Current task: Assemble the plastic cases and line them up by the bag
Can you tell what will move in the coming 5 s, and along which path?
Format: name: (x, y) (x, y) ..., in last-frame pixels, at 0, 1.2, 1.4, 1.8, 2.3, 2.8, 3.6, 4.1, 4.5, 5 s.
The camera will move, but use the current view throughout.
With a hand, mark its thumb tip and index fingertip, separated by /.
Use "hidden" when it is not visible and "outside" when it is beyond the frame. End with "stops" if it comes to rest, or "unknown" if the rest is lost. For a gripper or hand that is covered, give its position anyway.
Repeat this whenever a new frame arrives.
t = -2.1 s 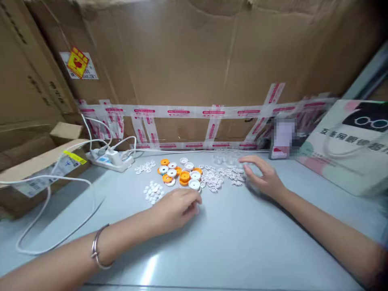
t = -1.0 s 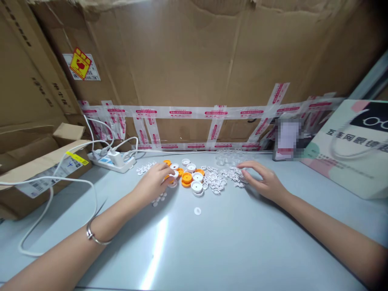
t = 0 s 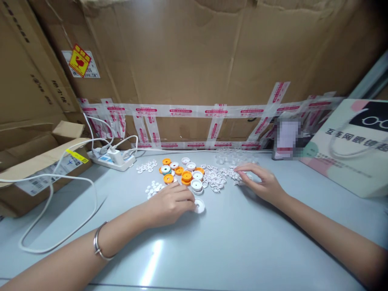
small white ring insert: hidden hidden hidden hidden hidden (147, 171) hidden hidden (192, 204) (193, 203)
left hand: (187, 203)/(195, 211) (143, 167)/(144, 170) (138, 171)/(139, 174) (143, 175)/(144, 178) (141, 175)/(142, 178) (143, 174)/(145, 176) (192, 201)/(191, 203) (191, 203)/(192, 203) (185, 207)/(192, 207) (186, 209)/(196, 204)
right hand: (241, 174)/(236, 174) (200, 214)/(195, 205) (200, 214)/(195, 204) (200, 214)/(195, 205) (200, 214)/(195, 204) (198, 212)/(194, 204) (197, 212)/(193, 201) (197, 212)/(193, 201) (198, 210)/(196, 204) (198, 208)/(192, 201)

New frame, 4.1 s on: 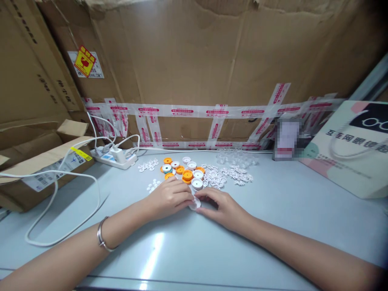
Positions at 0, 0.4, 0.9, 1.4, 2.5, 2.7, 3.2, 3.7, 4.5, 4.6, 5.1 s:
tiny white plastic cap: hidden hidden hidden hidden hidden hidden hidden (154, 187) (174, 207) (175, 207) (176, 204)
left hand: (192, 200)/(193, 200) (186, 204)/(192, 204) (187, 206)/(196, 201) (185, 206)/(195, 205) (185, 209)/(195, 207) (172, 190)/(182, 188) (151, 187)/(153, 189) (153, 186)/(154, 189) (172, 206)/(174, 208) (172, 205)/(175, 208) (172, 203)/(174, 207)
right hand: (198, 210)/(194, 199) (198, 207)/(197, 201) (199, 206)/(193, 199) (198, 206)/(191, 203) (197, 206)/(193, 207) (198, 205)/(192, 203) (197, 207)/(192, 201) (197, 208)/(190, 202) (198, 209)/(190, 199) stops

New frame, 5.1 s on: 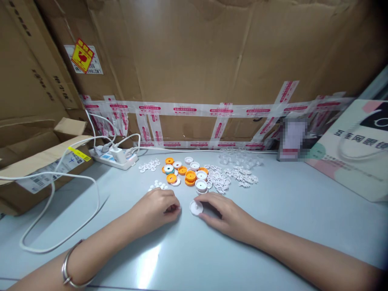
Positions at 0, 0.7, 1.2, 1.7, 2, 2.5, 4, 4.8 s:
tiny white plastic cap: (180, 208) (191, 207) (191, 208) hidden hidden hidden hidden hidden
tiny white plastic cap: hidden hidden hidden hidden (151, 190) (153, 191) (198, 207) (197, 208)
left hand: (176, 206)/(178, 211) (188, 210)/(187, 213) (187, 212)/(190, 212) (160, 184)/(165, 186) (149, 192)/(150, 189) (150, 190)/(152, 192) (193, 213)/(196, 204) (192, 213)/(194, 205)
right hand: (202, 215)/(194, 203) (202, 218)/(193, 205) (201, 218)/(193, 205) (203, 215)/(193, 204) (203, 214)/(192, 203) (204, 218)/(193, 204) (205, 209)/(198, 210) (205, 213)/(197, 213)

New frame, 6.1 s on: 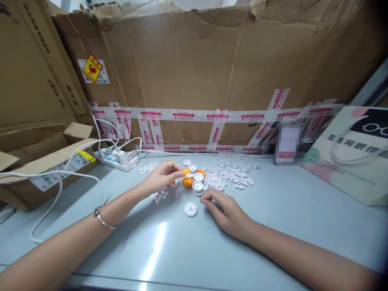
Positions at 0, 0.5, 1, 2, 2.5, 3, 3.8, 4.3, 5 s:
orange round plastic case: (186, 171) (184, 192) (189, 199) (192, 205) (191, 207) (191, 208) stops
left hand: (184, 174)/(181, 175) (185, 190)/(180, 193) (189, 198)/(186, 197) (192, 209)/(190, 203) (197, 218)/(195, 207) (197, 220)/(197, 207) (190, 216)/(197, 202) (191, 217)/(197, 204) (193, 221)/(196, 202)
right hand: (206, 201)/(203, 206) (197, 225)/(193, 200) (194, 219)/(194, 201) (193, 215)/(197, 199) (194, 218)/(196, 201) (195, 219)/(196, 201) (232, 174)/(235, 173) (232, 179)/(235, 182) (226, 173)/(229, 175)

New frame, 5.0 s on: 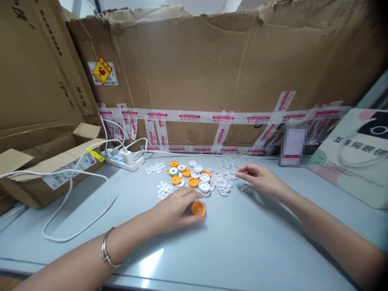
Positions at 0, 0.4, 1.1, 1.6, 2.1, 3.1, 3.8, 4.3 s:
white perforated plastic plate: (237, 175) (200, 187) (190, 183) (192, 189) (201, 201) (197, 193) (196, 197) (197, 198)
white perforated plastic plate: hidden hidden hidden (220, 178) (205, 186) (202, 188) (198, 197) (199, 198)
left hand: (203, 221)/(205, 202) (200, 202)/(201, 178) (191, 194)/(194, 176) (193, 198)/(198, 180) (201, 211)/(210, 193) (197, 201)/(204, 185) (200, 203)/(205, 189) (202, 207)/(204, 189)
right hand: (234, 174)/(236, 176) (201, 184)/(203, 189) (220, 167)/(222, 170) (218, 178)/(220, 179) (201, 186)/(203, 186) (202, 186)/(201, 178) (199, 192)/(203, 187) (200, 193)/(201, 184)

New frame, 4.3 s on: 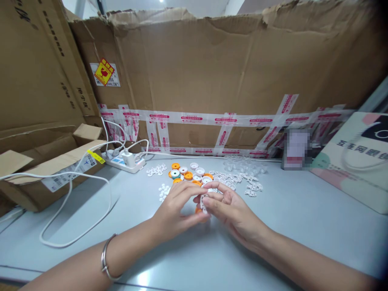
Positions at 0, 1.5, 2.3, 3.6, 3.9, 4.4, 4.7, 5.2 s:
small white plastic connector: hidden (221, 182) (206, 191) (203, 195) (203, 197) stops
left hand: (208, 213)/(210, 194) (201, 209)/(205, 190) (207, 219)/(213, 199) (202, 205)/(208, 189) (202, 204)/(208, 190) (201, 204)/(207, 195) (206, 209)/(208, 193) (204, 225)/(197, 209)
right hand: (206, 199)/(206, 189) (222, 184)/(221, 185) (207, 192)/(207, 192) (205, 193)/(201, 190) (205, 193)/(204, 194) (200, 200)/(202, 199) (201, 199)/(204, 198) (201, 204)/(198, 200)

